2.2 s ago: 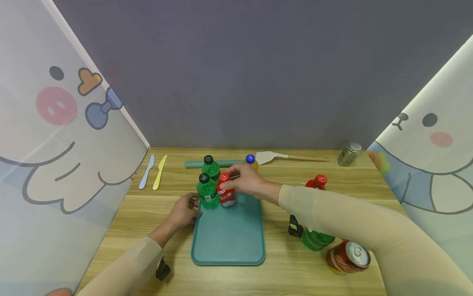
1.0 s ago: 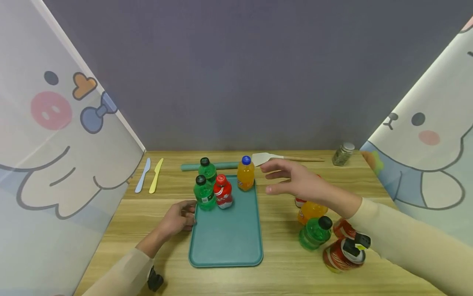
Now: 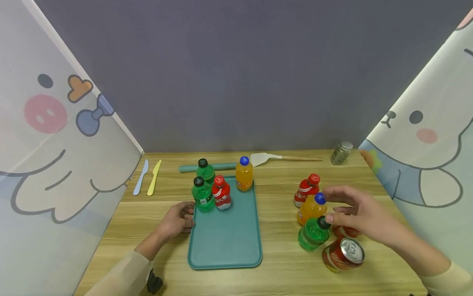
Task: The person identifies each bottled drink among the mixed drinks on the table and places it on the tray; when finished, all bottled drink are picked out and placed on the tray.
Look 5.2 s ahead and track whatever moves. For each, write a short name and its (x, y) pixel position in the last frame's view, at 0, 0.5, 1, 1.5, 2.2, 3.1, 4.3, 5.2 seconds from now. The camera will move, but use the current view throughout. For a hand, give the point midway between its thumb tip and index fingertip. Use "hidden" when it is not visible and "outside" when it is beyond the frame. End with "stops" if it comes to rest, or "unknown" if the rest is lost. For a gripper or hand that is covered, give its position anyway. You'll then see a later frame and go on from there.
green soda bottle with black cap: (313, 234) (313, 234) (313, 234) (313, 234) (314, 237) (314, 232) (273, 197) (248, 193)
right hand: (329, 208) (329, 220) (327, 228) (324, 229) (324, 233) (328, 229) (281, 187) (246, 182)

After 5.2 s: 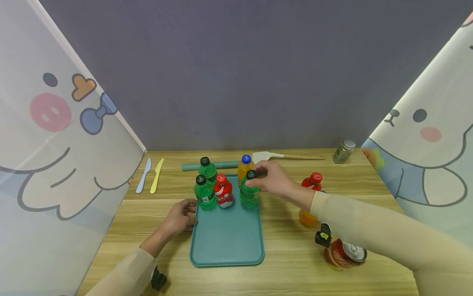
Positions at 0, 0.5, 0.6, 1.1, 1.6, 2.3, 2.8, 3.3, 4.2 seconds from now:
right hand: (248, 181) (245, 182) (245, 183) (244, 184) (247, 183) (267, 186) (305, 188) (331, 194) (326, 200)

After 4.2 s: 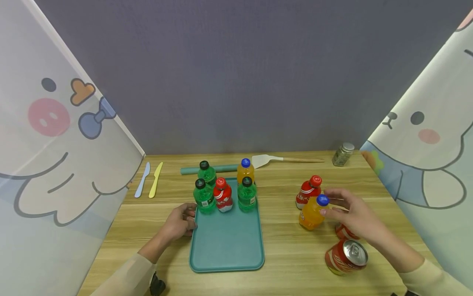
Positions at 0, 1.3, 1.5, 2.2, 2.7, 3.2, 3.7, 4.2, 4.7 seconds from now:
orange drink bottle with blue cap: (313, 213) (313, 212) (313, 212) (313, 212) (312, 208) (287, 205) (252, 210) (226, 218) (215, 220)
right hand: (326, 203) (321, 207) (321, 206) (321, 205) (320, 199) (293, 197) (251, 205) (220, 214) (207, 217)

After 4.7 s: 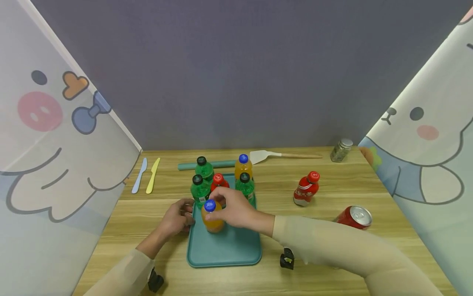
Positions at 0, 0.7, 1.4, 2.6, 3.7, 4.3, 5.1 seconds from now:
right hand: (204, 214) (203, 213) (213, 212) (310, 180) (316, 181) (310, 185) (311, 183)

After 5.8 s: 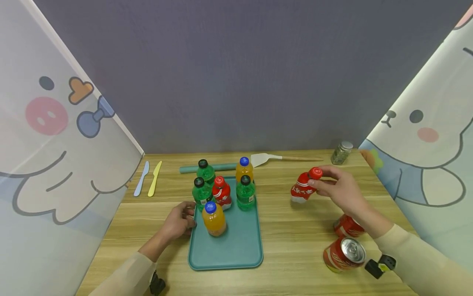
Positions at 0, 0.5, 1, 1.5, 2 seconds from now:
red bottle with red cap: (305, 186) (285, 192) (255, 212) (241, 217) (240, 219)
right hand: (314, 178) (291, 187) (254, 207) (238, 215) (236, 216)

